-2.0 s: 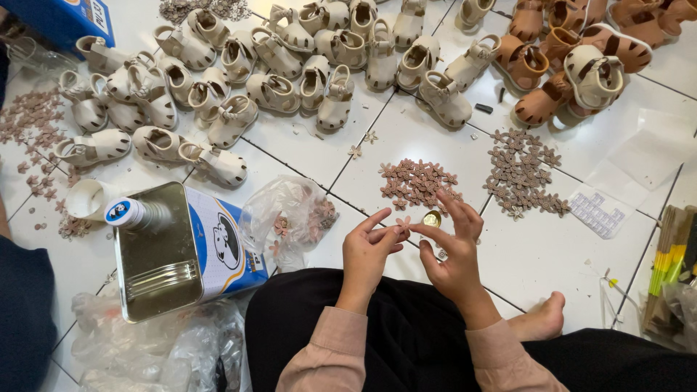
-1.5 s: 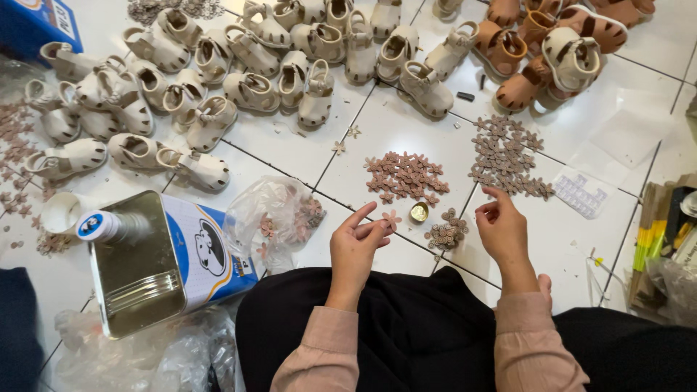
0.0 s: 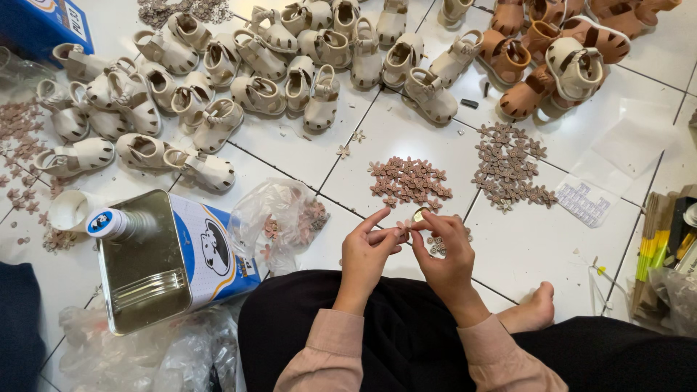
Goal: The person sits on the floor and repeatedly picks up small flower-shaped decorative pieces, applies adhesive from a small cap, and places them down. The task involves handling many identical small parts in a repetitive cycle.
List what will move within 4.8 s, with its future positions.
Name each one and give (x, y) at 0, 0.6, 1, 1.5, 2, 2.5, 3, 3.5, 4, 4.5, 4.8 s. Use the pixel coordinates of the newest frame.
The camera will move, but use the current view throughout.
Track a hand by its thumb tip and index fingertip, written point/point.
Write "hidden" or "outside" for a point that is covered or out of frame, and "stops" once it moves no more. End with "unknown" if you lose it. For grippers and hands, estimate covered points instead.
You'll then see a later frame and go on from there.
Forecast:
left hand: (398, 230)/(388, 208) (394, 230)/(388, 209) (393, 229)/(384, 208) (391, 227)/(391, 220) (390, 226)/(390, 216) (398, 235)/(394, 224) (392, 232)/(371, 206) (350, 217)/(361, 210) (254, 230)/(259, 223) (291, 214)/(286, 214) (290, 212)/(287, 216)
right hand: (412, 231)/(425, 210) (410, 236)/(412, 214) (444, 228)/(449, 203) (442, 226)/(444, 201) (439, 226)/(440, 200) (414, 231)/(414, 207) (425, 219)/(430, 202) (463, 210)/(477, 192) (459, 207)/(466, 188) (451, 206)/(457, 187) (456, 206)/(463, 187)

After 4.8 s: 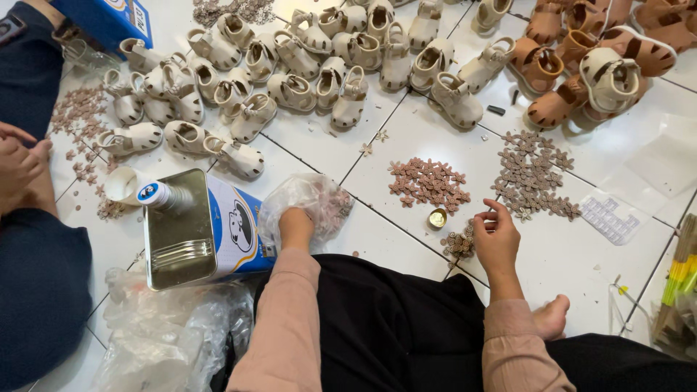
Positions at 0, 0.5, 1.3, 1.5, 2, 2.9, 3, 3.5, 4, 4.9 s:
small bunch of flower-shaped pieces: hidden (291, 222) (395, 238) stops
pink flower-shaped piece: hidden hidden hidden (380, 213) (370, 224) (397, 231) (396, 229) (406, 227) (409, 222) (409, 221)
left hand: (312, 204)/(309, 208) (288, 221)/(284, 214) (380, 215)/(381, 206) (386, 212)/(383, 210) (372, 229)/(358, 241) (394, 231)/(396, 225) (393, 231)/(392, 221) (400, 225)/(404, 213) (405, 222)/(400, 204) (399, 222)/(397, 206)
right hand: (474, 211)/(483, 192) (473, 209)/(482, 190) (474, 212)/(483, 194) (452, 216)/(456, 198) (422, 222)/(432, 205) (425, 223)/(434, 210) (424, 224)/(437, 206) (456, 230)/(452, 211) (428, 246)/(417, 223) (439, 241)/(418, 216)

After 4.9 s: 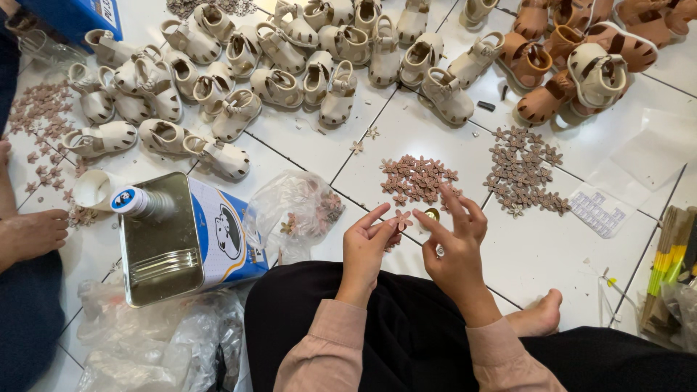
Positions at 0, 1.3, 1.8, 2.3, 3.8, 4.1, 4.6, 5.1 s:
right hand: (434, 239)/(412, 215) (428, 244)/(399, 222) (426, 244)/(398, 223) (462, 226)/(451, 203) (415, 231)/(425, 210) (426, 231)/(430, 209) (477, 216)/(483, 198) (474, 215)/(478, 196)

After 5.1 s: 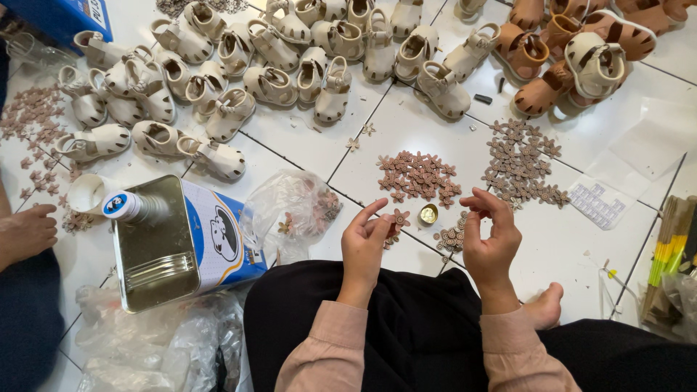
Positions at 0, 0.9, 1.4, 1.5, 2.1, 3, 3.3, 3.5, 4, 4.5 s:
pink flower-shaped piece: (400, 219) (403, 222) (399, 197) stops
pink flower-shaped piece: hidden hidden hidden hidden hidden (393, 224) (393, 225) (393, 224) (401, 217) (404, 216)
left hand: (387, 216)/(387, 200) (394, 218)/(388, 201) (380, 214)/(357, 193) (367, 211)/(355, 196) (344, 205)/(358, 200) (389, 220)/(393, 213) (390, 219)/(394, 213) (389, 220)/(393, 214) (394, 216)/(400, 211) (399, 216)/(398, 198)
right hand: (473, 210)/(477, 191) (435, 219)/(434, 199) (428, 201)/(435, 187) (433, 202)/(441, 186) (391, 236)/(389, 210) (420, 224)/(425, 204) (420, 220)/(422, 206) (420, 220)/(422, 212) (435, 222)/(435, 205) (419, 242)/(412, 216)

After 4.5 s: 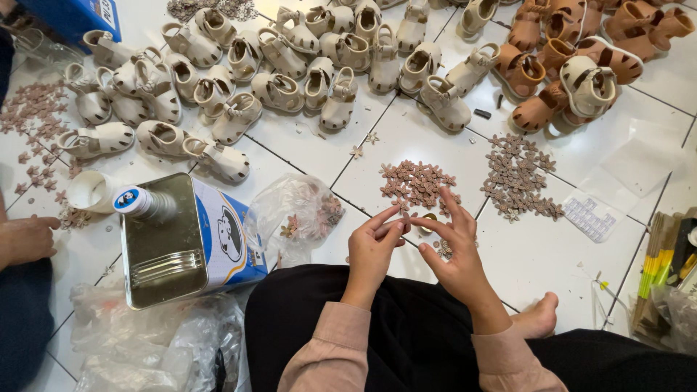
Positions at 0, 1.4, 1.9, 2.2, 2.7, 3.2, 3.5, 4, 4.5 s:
right hand: (419, 249)/(413, 224) (419, 249)/(404, 223) (418, 250)/(403, 225) (417, 249)/(401, 225) (424, 247)/(410, 225) (420, 248)/(404, 226) (429, 245)/(414, 225) (433, 242)/(429, 215) (455, 229)/(459, 206)

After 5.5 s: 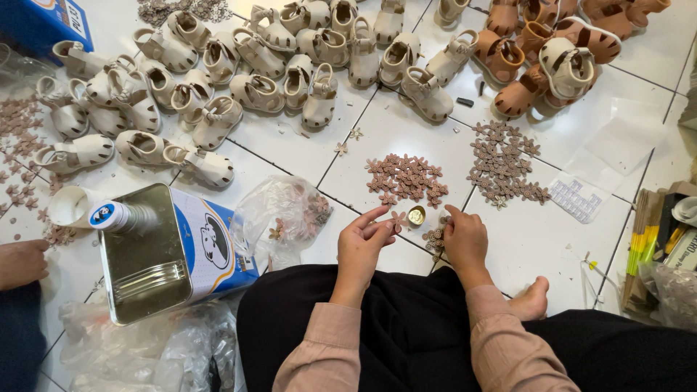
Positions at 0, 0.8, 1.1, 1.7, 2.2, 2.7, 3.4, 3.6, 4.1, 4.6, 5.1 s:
left hand: (390, 223)/(388, 207) (389, 224)/(388, 209) (391, 226)/(389, 210) (390, 227)/(388, 211) (387, 222)/(380, 205) (391, 223)/(378, 204) (394, 226)/(378, 205) (374, 216)/(377, 202) (396, 229)/(383, 208) (395, 230)/(395, 222) (398, 233)/(394, 223)
right hand: (446, 218)/(443, 198) (454, 219)/(463, 190) (419, 225)/(430, 197) (404, 230)/(409, 204) (447, 221)/(449, 196) (448, 219)/(446, 195) (450, 219)/(448, 194) (445, 220)/(441, 196) (422, 228)/(414, 206) (418, 229)/(412, 206) (405, 232)/(408, 209)

